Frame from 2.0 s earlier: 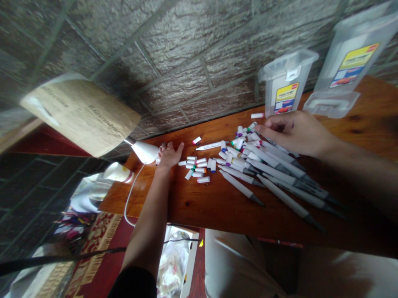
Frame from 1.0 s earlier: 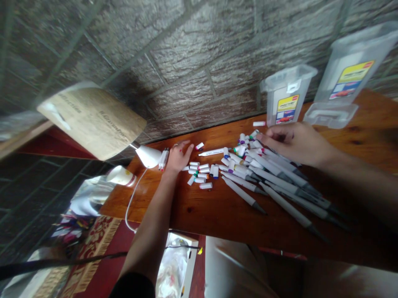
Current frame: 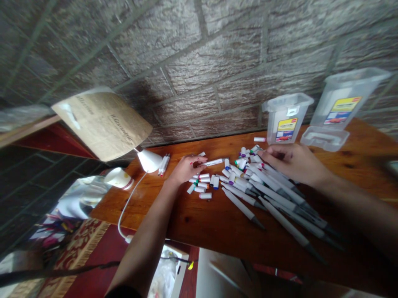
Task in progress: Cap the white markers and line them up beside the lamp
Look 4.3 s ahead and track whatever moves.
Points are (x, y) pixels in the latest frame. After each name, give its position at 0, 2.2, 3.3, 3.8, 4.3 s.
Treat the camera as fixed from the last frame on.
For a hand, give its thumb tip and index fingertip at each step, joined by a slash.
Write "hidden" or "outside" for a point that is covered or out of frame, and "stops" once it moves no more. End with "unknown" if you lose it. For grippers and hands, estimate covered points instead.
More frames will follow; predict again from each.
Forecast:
white marker: (212, 163) (170, 164) stops
left hand: (206, 166)/(208, 162) (190, 155)/(182, 159) (191, 153)/(185, 154) (188, 153)/(180, 156) (188, 153)/(181, 156)

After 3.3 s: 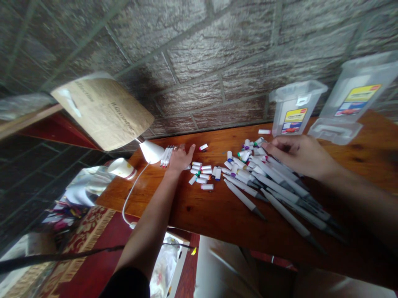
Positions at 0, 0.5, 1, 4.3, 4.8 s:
left hand: (193, 145)/(187, 146) (190, 145)/(182, 148) (190, 145)/(183, 147) (188, 146)/(173, 146) (188, 146)/(174, 146)

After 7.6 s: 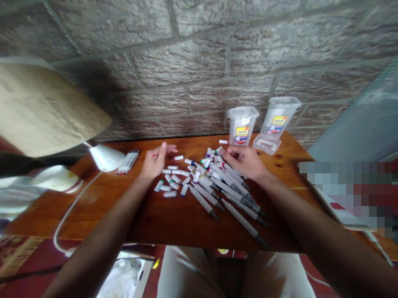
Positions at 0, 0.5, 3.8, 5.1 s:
left hand: (164, 144)/(175, 153) (164, 148)/(171, 156) (134, 158)/(132, 157) (136, 160)/(134, 158)
right hand: (220, 152)/(229, 163) (210, 170)/(219, 175) (220, 154)/(231, 164) (219, 155)/(231, 165)

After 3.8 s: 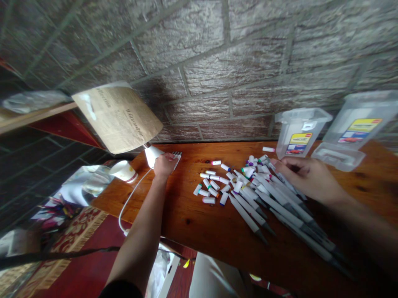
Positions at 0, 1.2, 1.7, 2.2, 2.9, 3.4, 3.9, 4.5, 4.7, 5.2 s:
white marker: hidden hidden hidden (265, 186) (266, 164) (258, 174) (248, 176) (194, 161) (189, 161) (188, 166)
left hand: (177, 158)/(175, 158) (178, 161)/(177, 159) (173, 148)/(174, 151) (203, 156)/(202, 158) (262, 176)/(261, 174) (252, 168)/(252, 177) (250, 177)/(250, 171) (195, 160)/(195, 158) (190, 162)/(187, 160) (211, 161)/(207, 160)
right hand: (274, 165)/(286, 178) (272, 165)/(286, 179) (261, 189)/(278, 190) (266, 180)/(274, 188) (266, 168)/(262, 175) (262, 177)/(252, 165) (259, 185)/(243, 169) (268, 168)/(262, 151) (267, 170)/(261, 154) (268, 169)/(260, 157)

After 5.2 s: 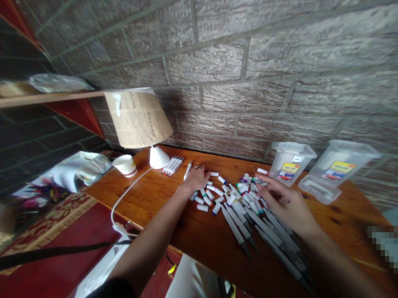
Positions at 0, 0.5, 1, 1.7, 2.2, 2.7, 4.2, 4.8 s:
white marker: (187, 172) (177, 171) (178, 170) (178, 169) (179, 169) stops
left hand: (210, 172)/(206, 169) (209, 171)/(200, 168) (207, 170)/(194, 165) (204, 165)/(193, 163) (201, 163)/(192, 162) (203, 164)/(193, 162) stops
right hand: (260, 188)/(254, 176) (259, 189)/(255, 178) (259, 189)/(254, 181) (259, 188)/(254, 182) (260, 188)/(255, 184) (259, 189)/(255, 188) stops

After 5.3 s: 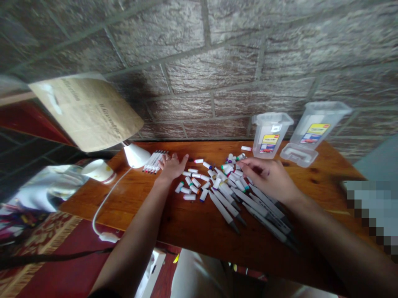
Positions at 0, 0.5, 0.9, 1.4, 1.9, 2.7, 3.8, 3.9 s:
white marker: hidden hidden (250, 202) (263, 213) (250, 170) (224, 176) (174, 158) (175, 159)
left hand: (187, 155)/(175, 154) (190, 150)/(187, 149) (205, 160)/(206, 161) (201, 156)/(201, 158) (203, 158)/(202, 167) (220, 169)/(221, 176) (175, 158)/(175, 159) (178, 159)/(176, 158)
right hand: (242, 166)/(237, 168) (239, 172)/(235, 174) (232, 182)/(231, 183) (245, 205)/(251, 201) (248, 172)/(246, 172) (229, 184)/(220, 177) (228, 183)/(221, 164) (228, 183)/(221, 164)

